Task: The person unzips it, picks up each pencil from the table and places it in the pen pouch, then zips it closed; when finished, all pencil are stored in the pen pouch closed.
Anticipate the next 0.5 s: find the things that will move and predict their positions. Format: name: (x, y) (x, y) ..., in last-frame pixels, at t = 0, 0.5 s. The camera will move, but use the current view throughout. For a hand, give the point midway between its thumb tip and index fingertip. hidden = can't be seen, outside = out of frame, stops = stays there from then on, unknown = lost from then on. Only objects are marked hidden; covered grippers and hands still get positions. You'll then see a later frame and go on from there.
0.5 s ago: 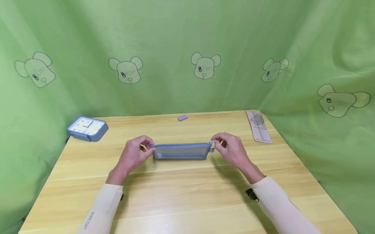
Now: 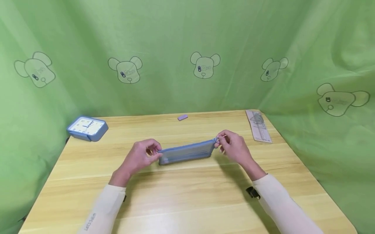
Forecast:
blue mesh pen pouch: (187, 152) (210, 161)
left hand: (172, 154) (213, 184)
right hand: (227, 139) (234, 134)

